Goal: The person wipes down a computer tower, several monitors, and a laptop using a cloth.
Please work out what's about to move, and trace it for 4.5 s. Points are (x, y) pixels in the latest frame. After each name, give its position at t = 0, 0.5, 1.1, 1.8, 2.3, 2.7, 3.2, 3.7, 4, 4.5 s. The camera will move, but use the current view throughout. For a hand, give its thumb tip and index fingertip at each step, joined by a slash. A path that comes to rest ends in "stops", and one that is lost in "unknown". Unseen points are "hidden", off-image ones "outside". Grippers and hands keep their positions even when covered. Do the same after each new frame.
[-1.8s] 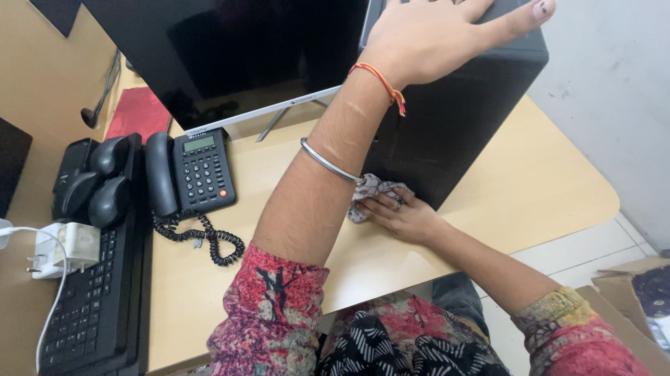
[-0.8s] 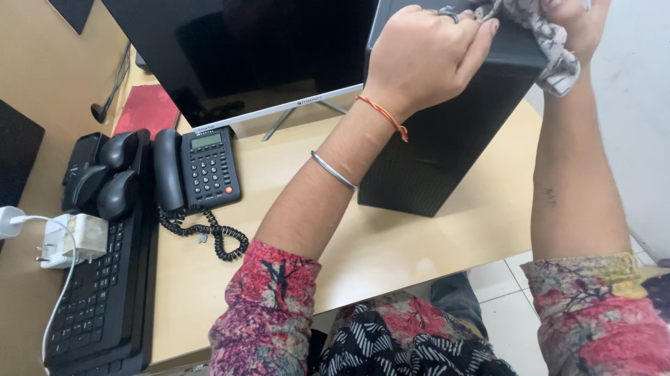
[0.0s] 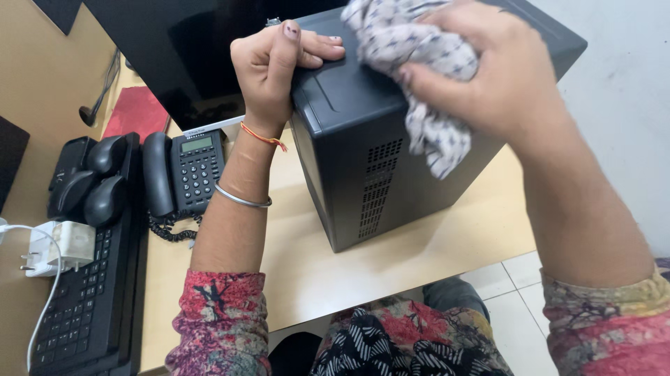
black computer tower: (414, 136) (385, 109) (369, 107) (305, 106) (323, 116) (313, 115) (300, 110) (333, 104) (330, 106) (303, 106)
white checked cloth: (419, 68) (481, 14) (442, 25) (339, 19) (143, 57) (254, 26) (358, 21) (200, 95) (105, 130) (362, 58)
left hand: (291, 21)/(315, 62) (256, 24)/(272, 25) (239, 34)/(259, 35) (140, 40)/(170, 36) (129, 58)/(141, 39) (132, 49)/(156, 50) (127, 43)/(155, 57) (155, 41)/(170, 46) (154, 52)/(175, 52) (144, 21)/(173, 29)
right hand: (421, 79)/(431, 32) (465, 9)/outside outside/(459, 32) (315, 0)/(357, 12) (136, 77)/(134, 11) (211, 24)/outside (347, 33)/(353, 6) (228, 155)/(200, 63) (139, 174)/(89, 104) (354, 85)/(382, 35)

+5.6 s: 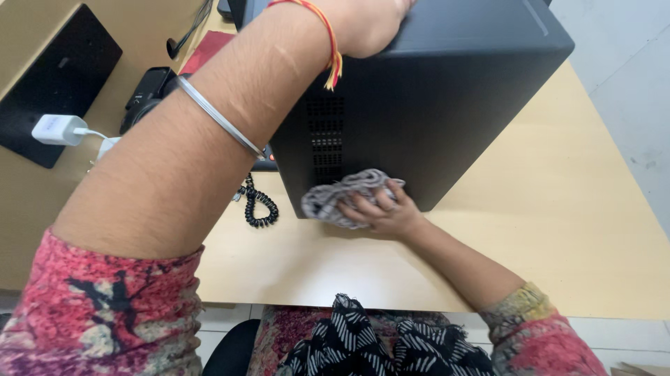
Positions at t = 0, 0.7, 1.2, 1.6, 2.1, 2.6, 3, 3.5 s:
black computer tower: (403, 99) hidden hidden (389, 95) (447, 90) (577, 106) (646, 132) (656, 104)
white checked cloth: (343, 196) (322, 159) (433, 186) (474, 171) (498, 181) (567, 201) outside (595, 188)
right hand: (346, 220)/(339, 200) (321, 185)/(313, 161) (414, 208)/(426, 190) (441, 176)/(496, 157) (466, 182)/(530, 178) (515, 216)/(609, 193) (643, 222)/outside (519, 186)/(588, 188)

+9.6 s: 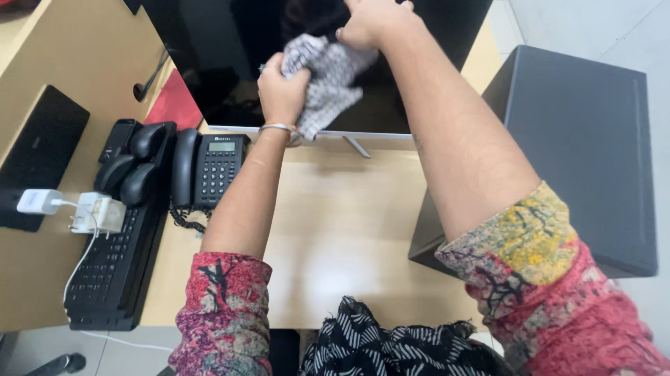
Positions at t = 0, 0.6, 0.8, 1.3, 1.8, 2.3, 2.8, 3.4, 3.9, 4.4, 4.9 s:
black computer tower: (555, 167) (555, 167) (568, 187) (599, 194) (573, 182) (546, 167) (494, 164) (511, 148) (503, 156) stops
white checked cloth: (325, 81) (607, 45) (623, 104) (611, 103) (573, 92) (511, 133) (537, 76) (434, 240) (600, 94) (502, 64) (510, 54)
left hand: (307, 74)/(298, 63) (514, 129)/(526, 81) (549, 197)/(569, 146) (574, 177)/(560, 127) (533, 174)/(476, 154) (462, 136)/(442, 130) (431, 113)/(418, 98) (463, 104)/(425, 98) (457, 100)/(422, 95) (442, 104)/(413, 99) (452, 101)/(415, 101)

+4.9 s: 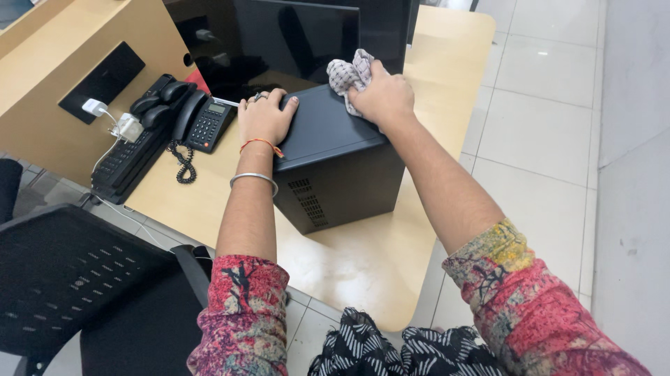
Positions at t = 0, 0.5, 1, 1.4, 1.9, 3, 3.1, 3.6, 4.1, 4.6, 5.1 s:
black computer tower: (337, 155) (335, 152) (340, 142) (340, 133) (330, 127) stops
white checked cloth: (351, 76) (379, 117) (401, 139) (391, 116) (416, 89) (399, 0) (389, 11) (357, 31) (310, 15) (258, 24) (267, 22)
left hand: (295, 99)/(282, 94) (295, 99)/(275, 97) (297, 97)/(275, 92) (298, 97)/(271, 93) (331, 53)/(313, 59) outside outside outside outside outside outside
right hand: (349, 90)/(375, 64) (382, 151)/(399, 113) (410, 149)/(399, 136) (391, 111)/(381, 113) (417, 90)/(423, 62) outside (395, 11)/(379, 3) (371, 43)/(358, 41) (302, 24)/(294, 20) (263, 31)/(257, 32) (270, 37)/(270, 36)

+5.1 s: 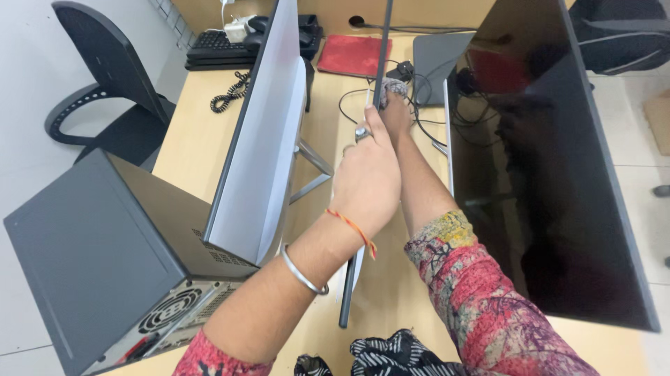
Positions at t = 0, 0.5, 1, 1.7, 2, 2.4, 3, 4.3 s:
white checked cloth: (394, 88) (397, 172) (358, 289) (381, 200) (383, 198) (369, 253) (383, 155) (391, 129)
left hand: (381, 162)/(361, 109) (381, 153)/(362, 105) (381, 152)/(372, 108) (375, 164)/(364, 106) (372, 164)/(362, 106) (373, 159)/(364, 103) (378, 166)/(379, 107) (379, 164)/(383, 128)
right hand: (373, 104)/(382, 101) (369, 198)/(375, 182) (352, 297)/(362, 273) (375, 189)/(367, 187) (376, 189)/(362, 189) (367, 250)/(362, 241) (369, 189)/(378, 175) (377, 143)/(387, 132)

